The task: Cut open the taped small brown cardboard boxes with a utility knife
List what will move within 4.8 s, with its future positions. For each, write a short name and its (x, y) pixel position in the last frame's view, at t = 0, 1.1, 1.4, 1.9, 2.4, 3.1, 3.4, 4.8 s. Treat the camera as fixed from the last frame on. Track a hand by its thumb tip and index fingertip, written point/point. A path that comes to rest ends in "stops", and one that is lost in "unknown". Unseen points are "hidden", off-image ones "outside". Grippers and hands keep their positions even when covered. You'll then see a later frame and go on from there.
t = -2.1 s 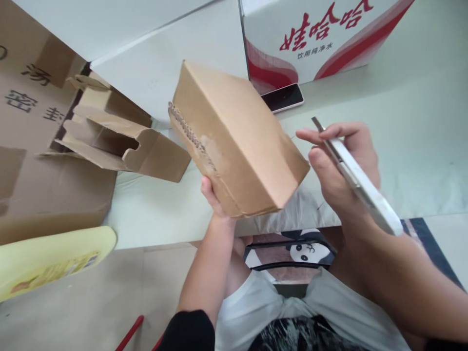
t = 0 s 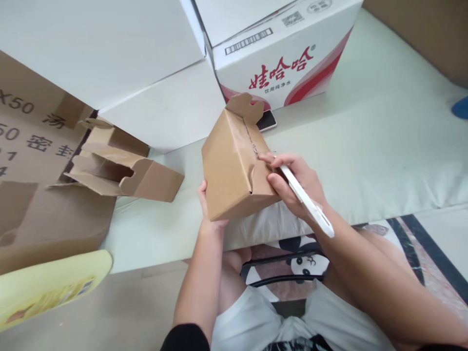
small brown cardboard box with torn strip: (238, 161) (279, 192) (288, 199) (280, 212) (283, 220) (276, 210) (264, 217) (257, 219)
white utility knife: (303, 197) (365, 159) (348, 168) (331, 220) (369, 221) (371, 213) (332, 249) (331, 211)
left hand: (205, 178)/(219, 172) (241, 188)/(255, 196) (252, 196)/(251, 188) (256, 223)/(280, 209) (266, 241)/(259, 221) (231, 168)/(242, 156) (219, 170)/(232, 165) (220, 190)/(232, 180)
right hand: (264, 177)/(270, 169) (324, 148)/(355, 134) (304, 157)/(334, 141) (281, 194)/(279, 193) (319, 197)/(331, 183) (300, 197)/(313, 178) (291, 255)/(294, 211) (279, 190)/(289, 179)

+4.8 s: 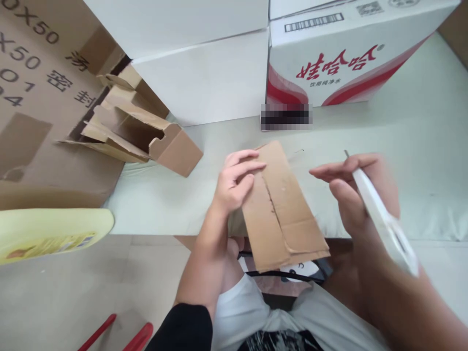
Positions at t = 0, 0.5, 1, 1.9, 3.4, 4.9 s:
small brown cardboard box with torn strip: (282, 210) (242, 158) (288, 185) (295, 190) stops
white utility knife: (382, 214) (334, 220) (329, 206) (375, 211) (360, 221) (373, 230)
right hand: (322, 183)/(332, 176) (300, 207)/(318, 192) (297, 194)/(313, 180) (311, 184)/(315, 181) (309, 191)/(307, 191) (317, 201)/(319, 212)

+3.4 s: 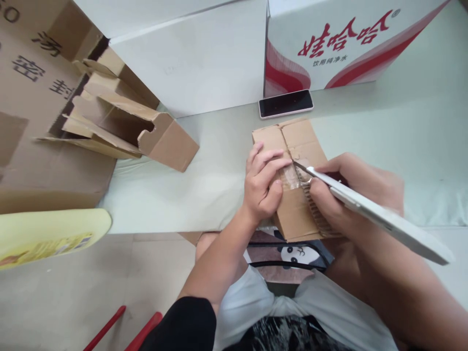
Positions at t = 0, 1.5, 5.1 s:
white utility knife: (373, 213) (389, 222) hidden
right hand: (315, 181)/(313, 182) (324, 193)/(327, 204) unknown

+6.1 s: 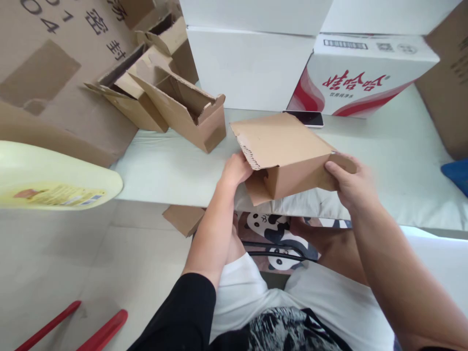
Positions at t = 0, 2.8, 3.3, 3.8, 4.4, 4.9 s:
small brown cardboard box with torn strip: (285, 156) (301, 163) (336, 131) (411, 64) stops
small brown cardboard box with tape patch: (183, 105) (183, 105) (183, 105) (183, 105) (218, 121) (267, 165)
right hand: (323, 163)/(335, 157) (358, 202)/(343, 200) unknown

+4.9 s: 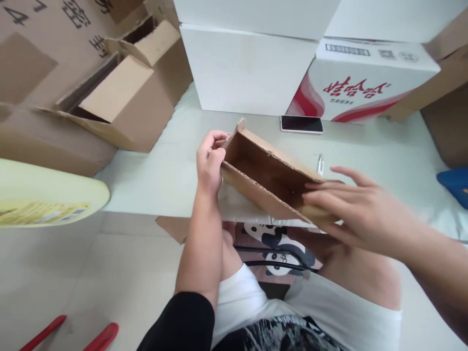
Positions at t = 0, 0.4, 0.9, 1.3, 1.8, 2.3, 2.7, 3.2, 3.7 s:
white utility knife: (320, 167) (320, 167) (320, 167) (320, 167) (320, 167) (325, 167) (328, 167) (401, 145) (390, 176)
small brown cardboard box with tape patch: (271, 177) (284, 159) (282, 159) (274, 164) (267, 156) (299, 151) (286, 153) (305, 159) (316, 168)
left hand: (227, 145)/(230, 143) (229, 140)/(245, 151) (234, 145)/(244, 148) (255, 142)/(236, 124) (235, 136)/(239, 131) (265, 151)/(259, 174) (274, 159)/(283, 146) (291, 167)/(299, 155) (305, 176)/(309, 163)
right hand: (316, 213)/(306, 211) (315, 197)/(311, 176) (298, 173)/(294, 167) unknown

